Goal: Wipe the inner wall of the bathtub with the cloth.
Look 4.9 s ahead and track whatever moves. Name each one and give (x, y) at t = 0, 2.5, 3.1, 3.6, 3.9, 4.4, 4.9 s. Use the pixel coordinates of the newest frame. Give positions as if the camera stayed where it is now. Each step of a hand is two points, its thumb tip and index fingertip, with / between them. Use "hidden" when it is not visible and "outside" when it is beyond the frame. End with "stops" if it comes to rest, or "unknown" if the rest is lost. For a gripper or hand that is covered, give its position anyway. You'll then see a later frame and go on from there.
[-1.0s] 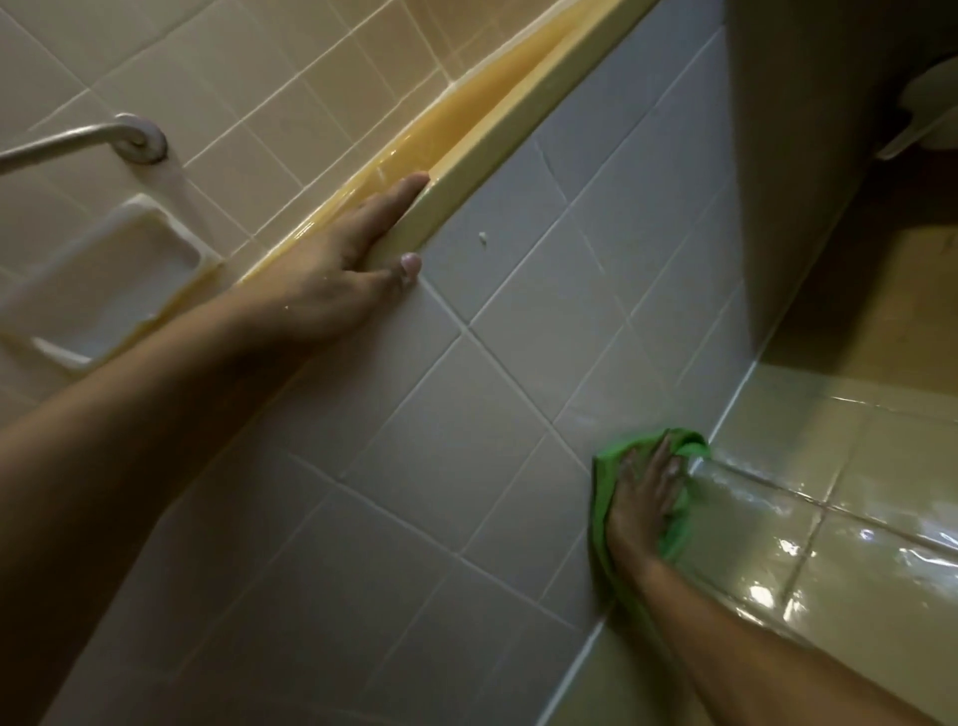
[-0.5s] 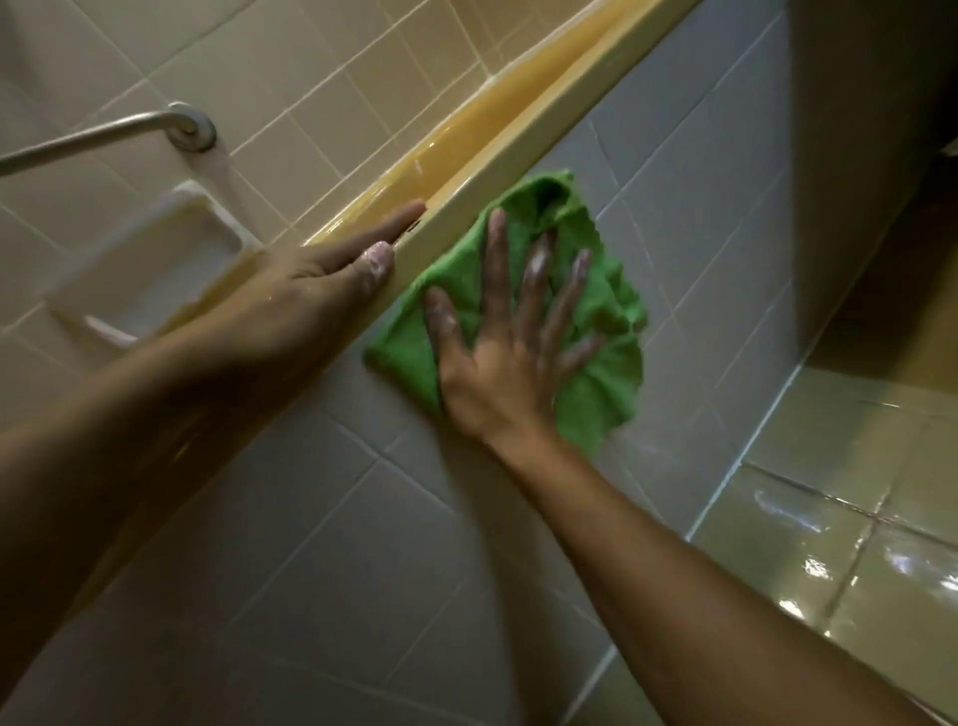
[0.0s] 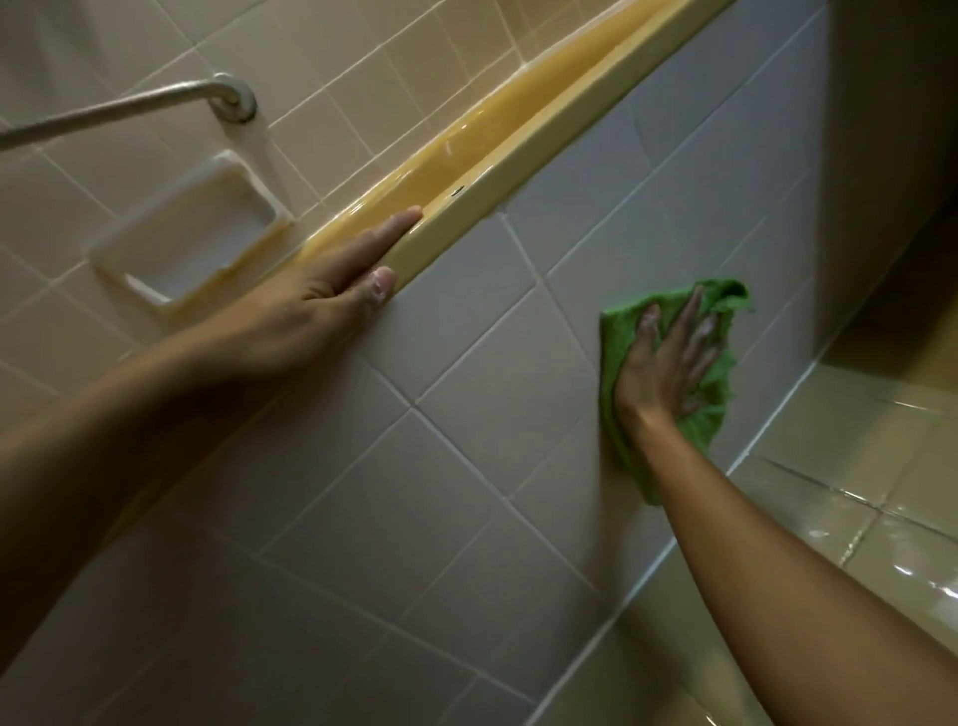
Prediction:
green cleaning cloth: (669, 377) hidden hidden (284, 531) (303, 513) (326, 484) (295, 498)

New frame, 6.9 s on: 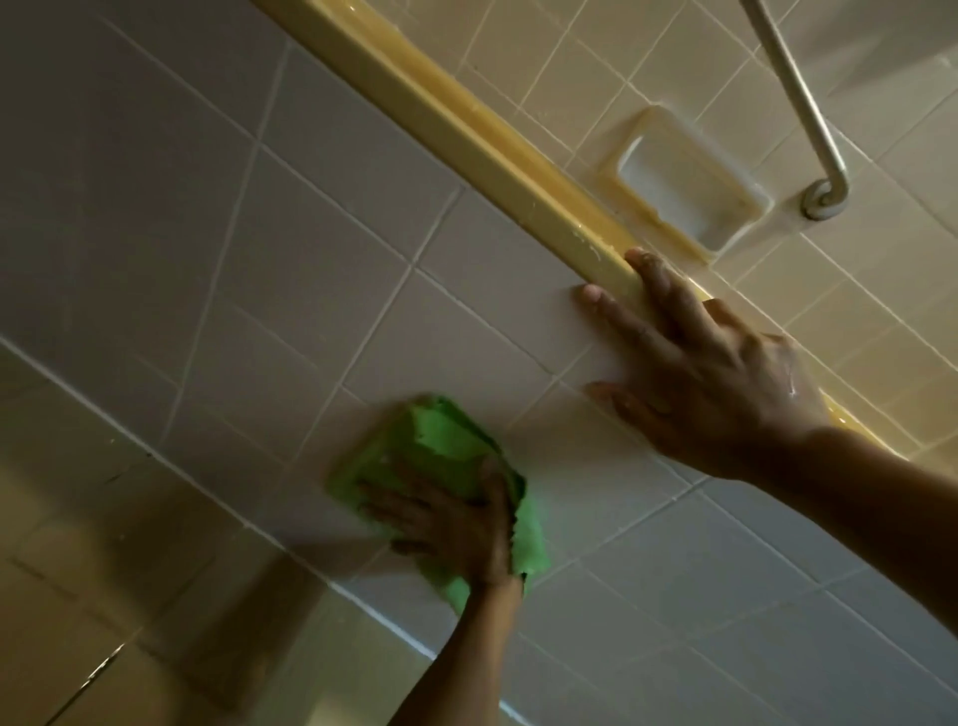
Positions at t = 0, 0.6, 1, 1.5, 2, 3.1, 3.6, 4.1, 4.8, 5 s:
green cleaning cloth: (442, 494) (476, 470) (403, 554) (418, 427) (350, 242) (325, 286) (124, 123) (88, 341) (78, 147) (80, 45)
left hand: (472, 454)/(387, 463) (573, 474)/(454, 412) (447, 518)/(377, 529) (488, 395)/(402, 389) (447, 210)/(349, 168) (398, 227)/(330, 239) (173, 54)/(110, 63) (101, 290)/(65, 330) (108, 64)/(81, 99) outside
right hand: (599, 396)/(594, 286) (599, 393)/(596, 287) (602, 388)/(594, 291) (599, 312)/(580, 225) (550, 237)/(531, 162) (440, 133)/(410, 47) (304, 91)/outside (172, 36)/outside outside outside

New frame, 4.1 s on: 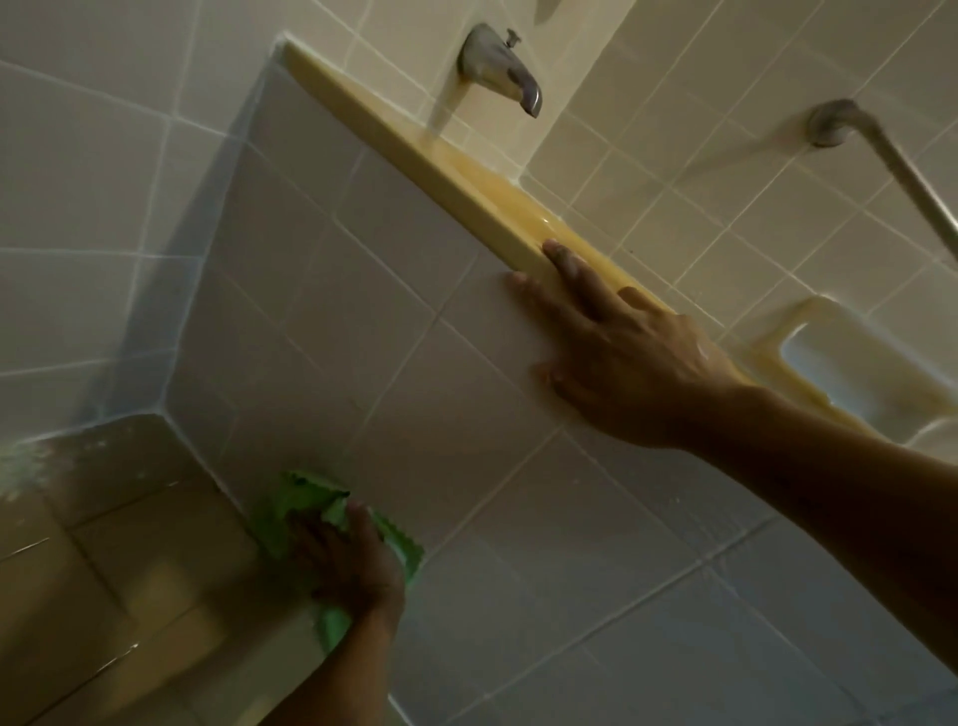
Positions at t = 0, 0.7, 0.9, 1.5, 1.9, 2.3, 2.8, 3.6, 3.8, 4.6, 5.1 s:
green cleaning cloth: (332, 542) (388, 402) (413, 331) (293, 399) (344, 463) (366, 258) (223, 383) (397, 341) (448, 329) (722, 371) (868, 441)
left hand: (359, 503)/(306, 519) (438, 352)/(384, 351) (482, 303)/(425, 282) (329, 347)/(282, 359) (375, 406)/(321, 422) (432, 226)/(389, 212) (246, 336)/(205, 355) (471, 324)/(424, 310) (538, 314)/(497, 281) (789, 325)/(780, 309) (911, 370)/(930, 380)
right hand: (534, 372)/(522, 265) (539, 326)/(521, 234) (519, 288)/(506, 210) (476, 251)/(462, 174) (474, 242)/(457, 172) (478, 235)/(458, 164) (453, 219)/(424, 139) (563, 309)/(548, 232) (660, 383)/(646, 310) (897, 565)/(869, 489) (938, 588)/(914, 505)

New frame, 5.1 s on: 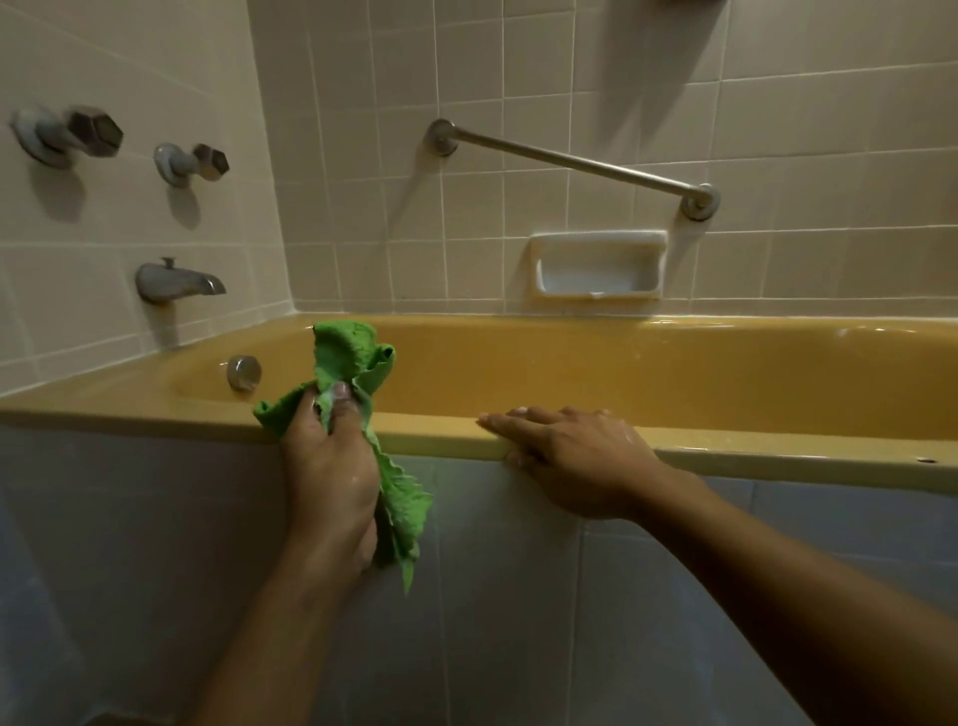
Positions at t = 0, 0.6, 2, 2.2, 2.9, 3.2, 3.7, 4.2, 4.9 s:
green cleaning cloth: (352, 427) (607, 534) (754, 491) (842, 507) (856, 543) (823, 532) (927, 542) outside outside
left hand: (336, 381)/(363, 371) (569, 398)/(601, 408) (656, 437)/(658, 426) (712, 433)/(706, 413) (821, 464)/(803, 424) (805, 475)/(801, 425) (787, 490)/(815, 420) (830, 487)/(859, 420) outside
right hand: (506, 448)/(478, 407) (642, 417)/(626, 329) (781, 379)/(786, 375) (848, 387)/(865, 379) (836, 410)/(836, 409) (824, 492)/(834, 440) outside outside outside

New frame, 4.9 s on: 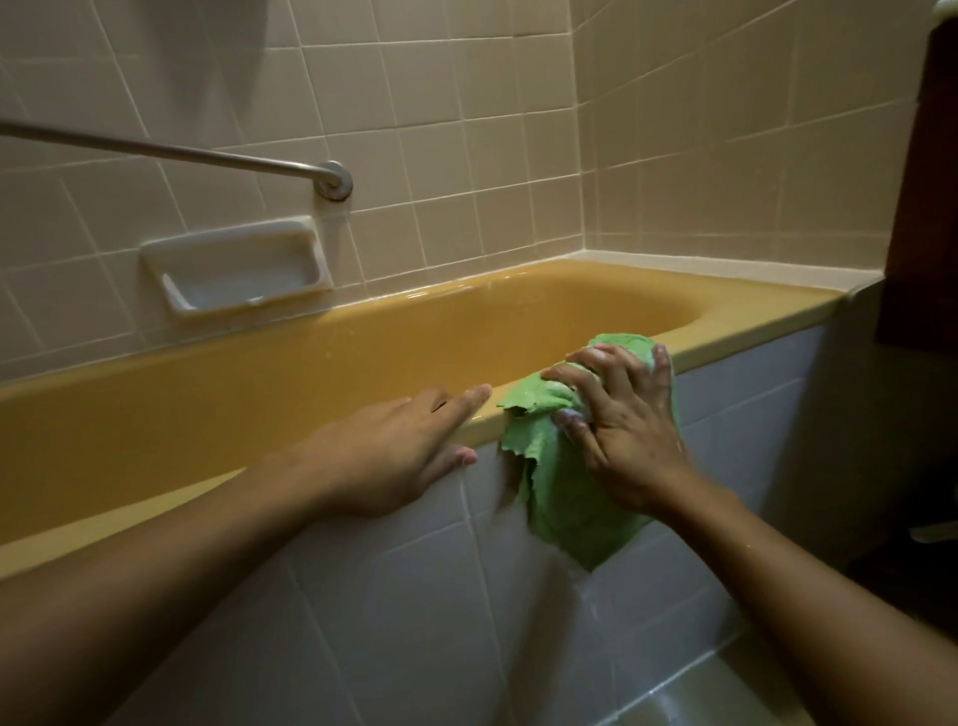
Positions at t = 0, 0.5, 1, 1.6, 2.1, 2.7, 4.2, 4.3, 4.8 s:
green cleaning cloth: (587, 446) (750, 379) (746, 382) (381, 530) (122, 635) outside outside outside outside
left hand: (476, 449)/(492, 377) (524, 433)/(547, 368) (543, 423)/(563, 357) (153, 565)/(180, 483) outside outside outside outside outside
right hand: (560, 406)/(551, 374) (738, 324)/(728, 308) (732, 327)/(715, 311) (289, 495)/(323, 451) outside/(51, 526) outside outside outside outside

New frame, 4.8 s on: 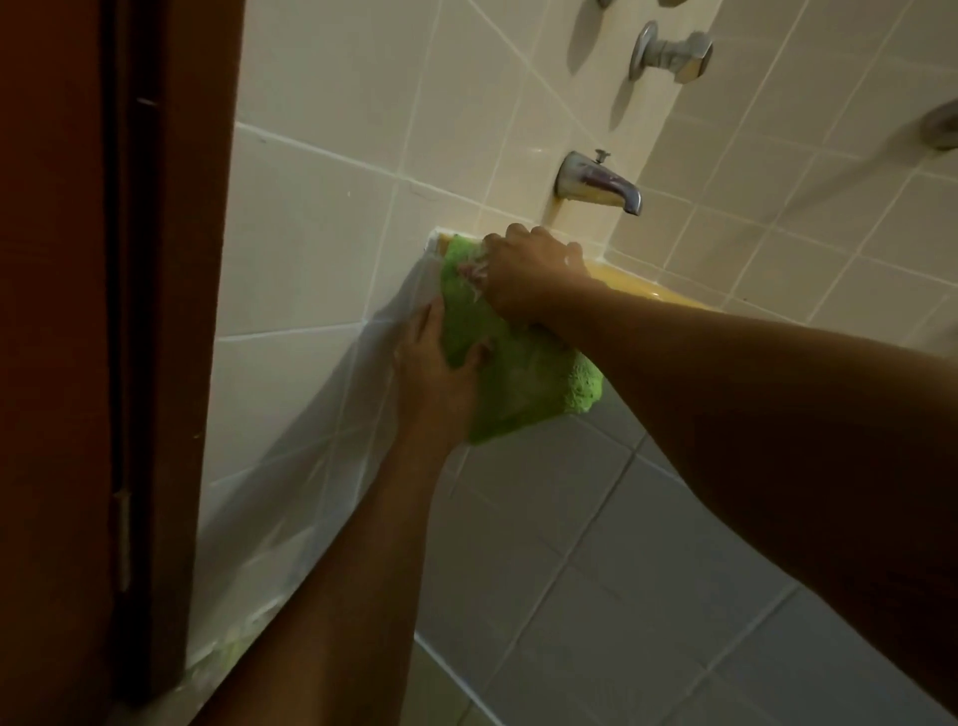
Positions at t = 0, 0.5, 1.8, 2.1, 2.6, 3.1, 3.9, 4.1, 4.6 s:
green cleaning cloth: (516, 347) (630, 391) outside hidden hidden hidden outside (929, 51) (744, 110)
left hand: (488, 338)/(449, 297) (561, 355)/(565, 365) outside unknown
right hand: (467, 272)/(491, 250) (627, 308)/(645, 290) outside unknown

